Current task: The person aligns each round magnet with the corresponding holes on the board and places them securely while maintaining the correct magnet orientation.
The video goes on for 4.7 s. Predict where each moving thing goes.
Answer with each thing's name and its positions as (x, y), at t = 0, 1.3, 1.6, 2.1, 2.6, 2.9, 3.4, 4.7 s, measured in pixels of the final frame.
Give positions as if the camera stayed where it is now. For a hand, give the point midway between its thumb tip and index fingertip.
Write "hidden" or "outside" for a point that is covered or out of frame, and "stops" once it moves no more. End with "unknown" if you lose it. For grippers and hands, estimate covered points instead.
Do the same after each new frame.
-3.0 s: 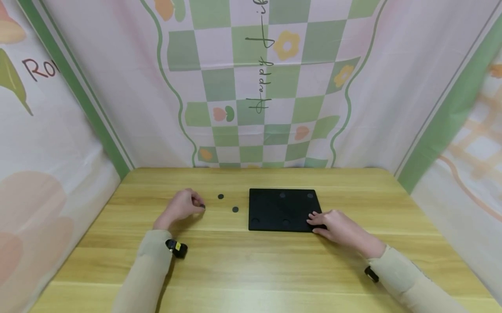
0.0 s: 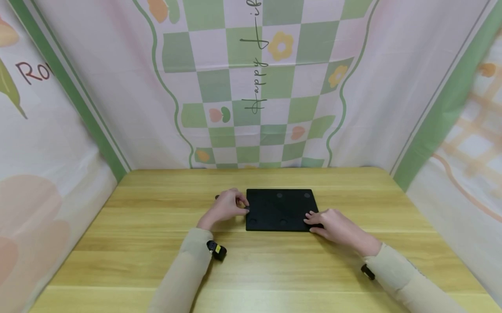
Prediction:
small round dark magnet: (247, 209) (265, 211) (269, 213) (276, 215) (281, 217) (283, 218) stops
left hand: (259, 210) (276, 213) (280, 215) (287, 216) (292, 218) (294, 219) stops

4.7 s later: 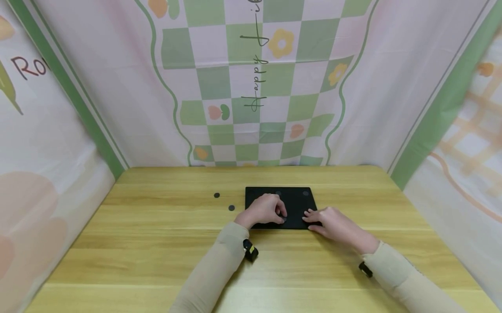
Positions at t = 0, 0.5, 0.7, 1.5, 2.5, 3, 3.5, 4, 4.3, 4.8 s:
left hand: (295, 220) (295, 220) (294, 219) (277, 212) (257, 205) (249, 205) (245, 206) stops

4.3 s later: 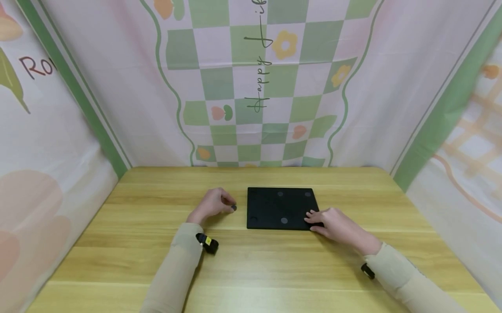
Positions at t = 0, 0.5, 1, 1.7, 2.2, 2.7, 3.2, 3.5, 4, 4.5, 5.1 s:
small round dark magnet: (234, 208) (234, 207) (234, 207) (234, 207) (237, 205) (239, 206) (243, 208) (245, 209) (248, 211) (250, 212) (253, 215)
left hand: (245, 207) (245, 208) (245, 208) (246, 208) (249, 207) (251, 208) (254, 210) (257, 211) (259, 212) (261, 213) (264, 216)

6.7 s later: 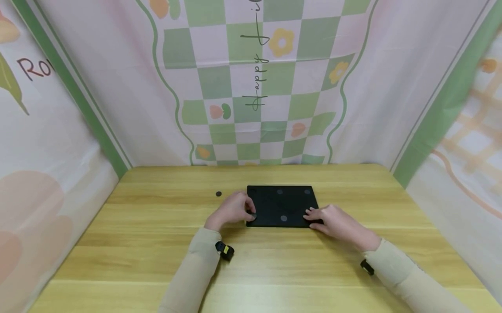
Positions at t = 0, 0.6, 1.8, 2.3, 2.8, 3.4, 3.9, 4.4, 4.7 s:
left hand: (265, 217) (264, 217) (264, 217) (262, 212) (258, 206) (249, 202) (242, 199) (236, 197) (234, 196)

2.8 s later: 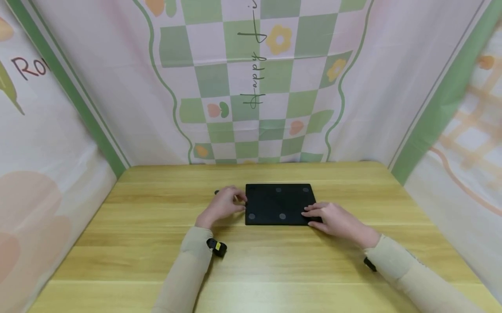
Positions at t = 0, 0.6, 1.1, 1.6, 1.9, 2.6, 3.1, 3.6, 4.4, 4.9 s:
left hand: (256, 205) (247, 201) (241, 198) (235, 196) (232, 195) stops

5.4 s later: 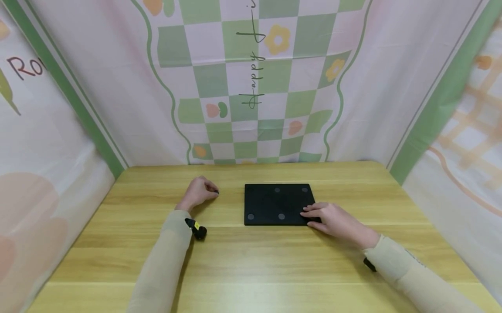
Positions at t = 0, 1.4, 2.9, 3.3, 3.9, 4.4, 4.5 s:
small round dark magnet: (217, 191) (226, 188) (241, 187) (245, 187) (249, 187) stops
left hand: (229, 192) (239, 189) (254, 189) (257, 188) (261, 188) stops

